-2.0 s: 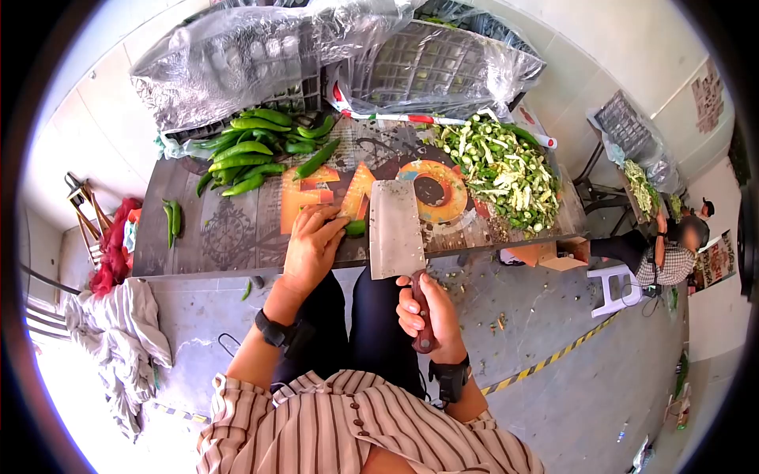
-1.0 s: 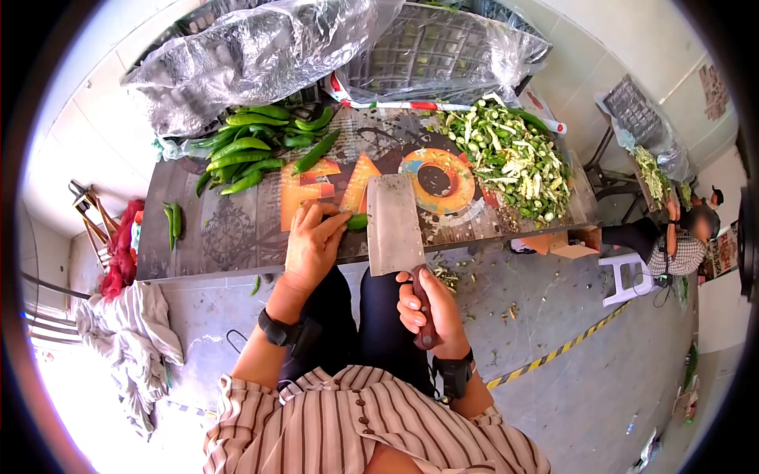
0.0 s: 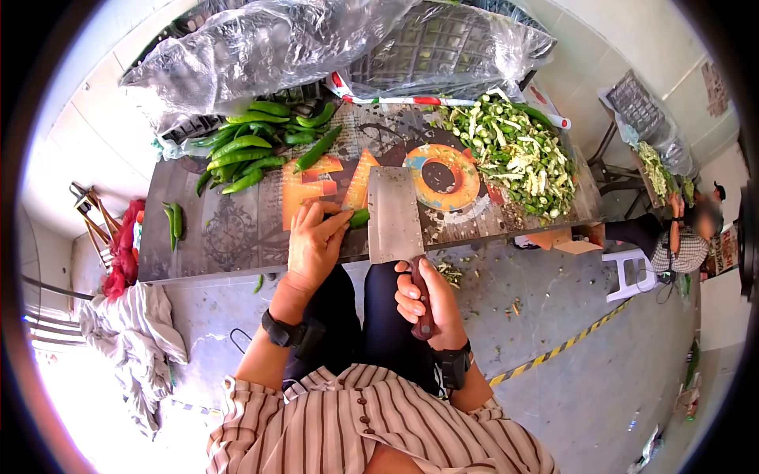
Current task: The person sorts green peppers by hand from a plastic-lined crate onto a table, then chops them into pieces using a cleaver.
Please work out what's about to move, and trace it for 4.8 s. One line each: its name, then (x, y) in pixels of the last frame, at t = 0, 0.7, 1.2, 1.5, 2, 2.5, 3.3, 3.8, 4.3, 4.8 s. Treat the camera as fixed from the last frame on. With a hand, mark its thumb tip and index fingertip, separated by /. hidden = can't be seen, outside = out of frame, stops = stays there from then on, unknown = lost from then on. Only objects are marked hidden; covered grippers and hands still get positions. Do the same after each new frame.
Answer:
steel cleaver with brown wooden handle: (396, 225) (395, 233) (390, 228) (389, 229) (388, 233) (389, 228) (385, 223) (383, 228) (376, 222) (372, 225)
green pepper: (353, 219) (354, 221) (352, 221) (343, 220) (343, 221) (341, 219) (342, 216) stops
left hand: (343, 227)/(348, 212) (346, 227)/(349, 213) (343, 226)/(350, 213) (316, 216)/(321, 201) (315, 224)/(320, 215) (322, 222)/(318, 214) stops
right hand: (426, 259)/(400, 269) (423, 266)/(399, 279) (417, 260)/(393, 273) (417, 262)/(394, 273) (416, 265)/(393, 278) (416, 261)/(392, 274) (413, 253)/(389, 267) (410, 260)/(388, 274) (404, 250)/(382, 264) unknown

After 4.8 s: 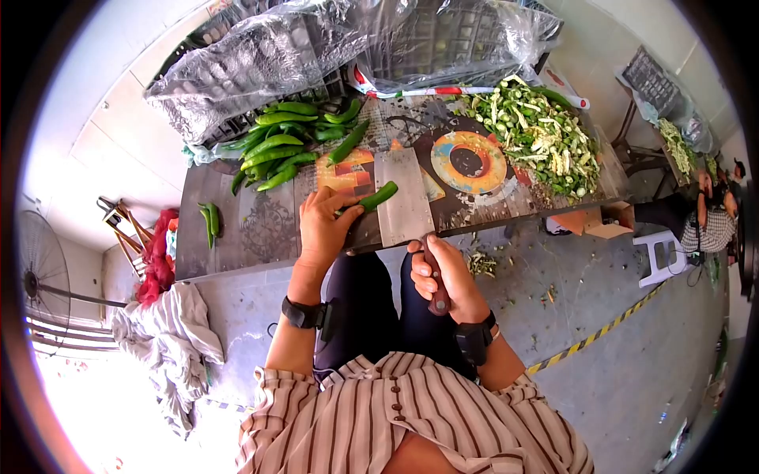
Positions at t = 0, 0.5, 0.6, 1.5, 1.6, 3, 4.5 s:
steel cleaver with brown wooden handle: (406, 209) (403, 211) (403, 212) (400, 214) (399, 212) (398, 215) (375, 226)
left hand: (358, 209)/(354, 201) (349, 211)/(346, 203) (337, 211)/(335, 202) (341, 214)/(339, 205) (341, 216)/(340, 206) (342, 219)/(345, 206) (336, 218)/(337, 211)

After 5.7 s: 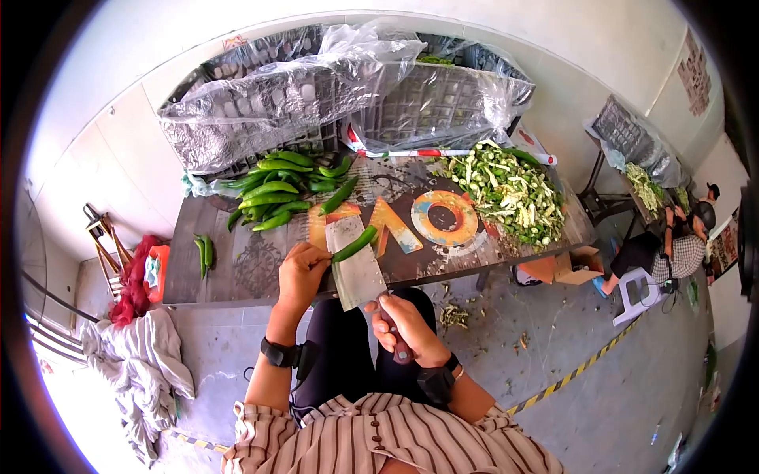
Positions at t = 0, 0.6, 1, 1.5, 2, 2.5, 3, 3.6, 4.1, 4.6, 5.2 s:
steel cleaver with brown wooden handle: (358, 273) (358, 273) (372, 264) (402, 265) (405, 267) (406, 269) (406, 267) (404, 266) hidden hidden (395, 268)
green pepper: (355, 245) (354, 245) (350, 237) (355, 245) (346, 241) (346, 261) (356, 249) (350, 247) stops
left hand: (325, 262)/(326, 256) (337, 260)/(336, 254) (335, 257)/(332, 252) (340, 261)/(339, 250) (345, 263)/(342, 242) (340, 256)/(355, 244) (345, 254)/(344, 245) stops
right hand: (383, 298)/(371, 314) (384, 297)/(370, 313) (399, 295)/(384, 308) (427, 295)/(409, 307) stops

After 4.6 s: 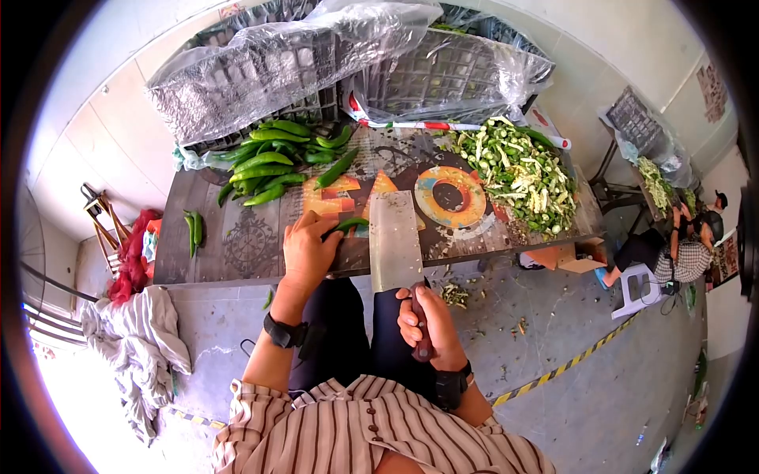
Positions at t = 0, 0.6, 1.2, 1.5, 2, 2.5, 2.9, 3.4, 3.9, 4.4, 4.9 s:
steel cleaver with brown wooden handle: hidden (395, 250) (392, 244) (391, 241) (389, 238) (388, 234) (386, 232) (385, 230) (383, 231) (381, 231) (375, 234)

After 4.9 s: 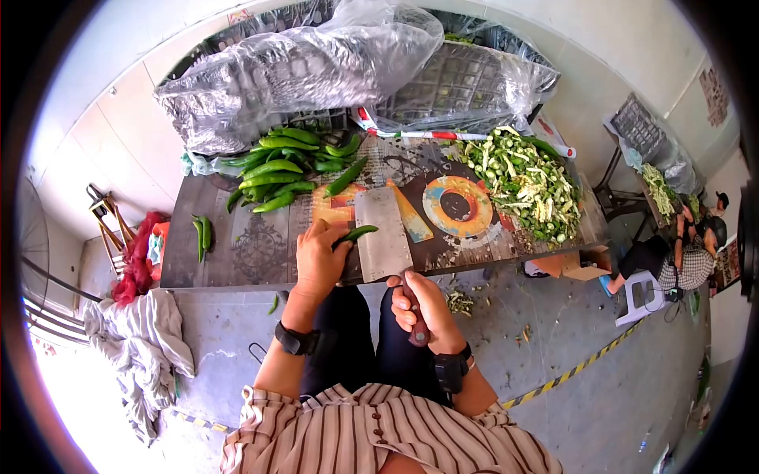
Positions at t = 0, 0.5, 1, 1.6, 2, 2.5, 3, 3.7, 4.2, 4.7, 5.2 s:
steel cleaver with brown wooden handle: (384, 243) (425, 242) (409, 245) (360, 248) (485, 226) (443, 203) (470, 211) (478, 247) (475, 245) (486, 218) (455, 209)
green pepper: (355, 233) (357, 234) (309, 228) (256, 282) (291, 271) (289, 280) (294, 284) (380, 245) (382, 243) stops
left hand: (348, 244)/(346, 233) (348, 244)/(347, 232) (300, 242)/(301, 229) (250, 298)/(248, 283) (281, 287)/(281, 271) (278, 296)/(278, 279) (283, 300)/(283, 284) (365, 251)/(373, 235) (373, 252)/(378, 234) (369, 243)/(374, 231) (371, 244)/(375, 237)
right hand: (410, 272)/(392, 286) (445, 274)/(425, 282) (431, 281)/(411, 291) (380, 283)/(368, 288) (494, 257)/(485, 259) (452, 238)/(446, 242) (475, 239)/(472, 243) (496, 285)/(477, 280) (494, 283)/(474, 278) (490, 267)/(482, 264) (462, 255)/(462, 258)

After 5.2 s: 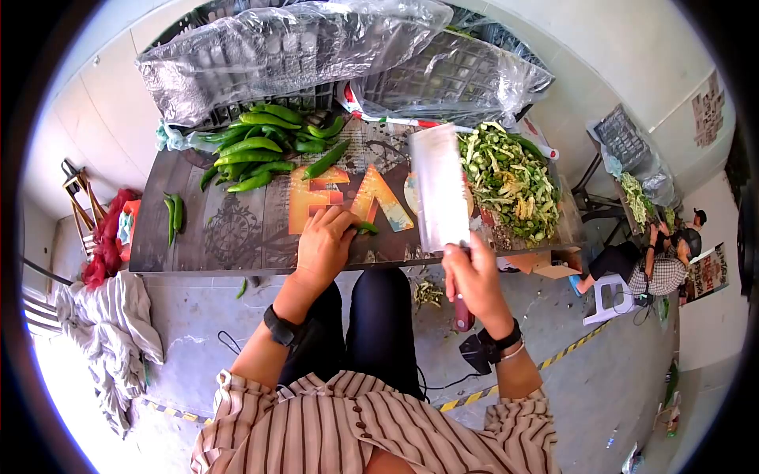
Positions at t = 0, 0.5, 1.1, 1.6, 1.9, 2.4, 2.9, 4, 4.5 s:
steel cleaver with brown wooden handle: (442, 200) (380, 214) (384, 213) (381, 217) (381, 218) (376, 214) (384, 197) (368, 211) (374, 217)
right hand: (447, 248)/(446, 250) (401, 256)/(408, 248) (405, 256)/(413, 246) (403, 260)/(412, 251) (403, 259)/(412, 250) (399, 249)/(409, 246) (404, 235)/(418, 238) (395, 240)/(404, 239) (402, 248)/(406, 245)

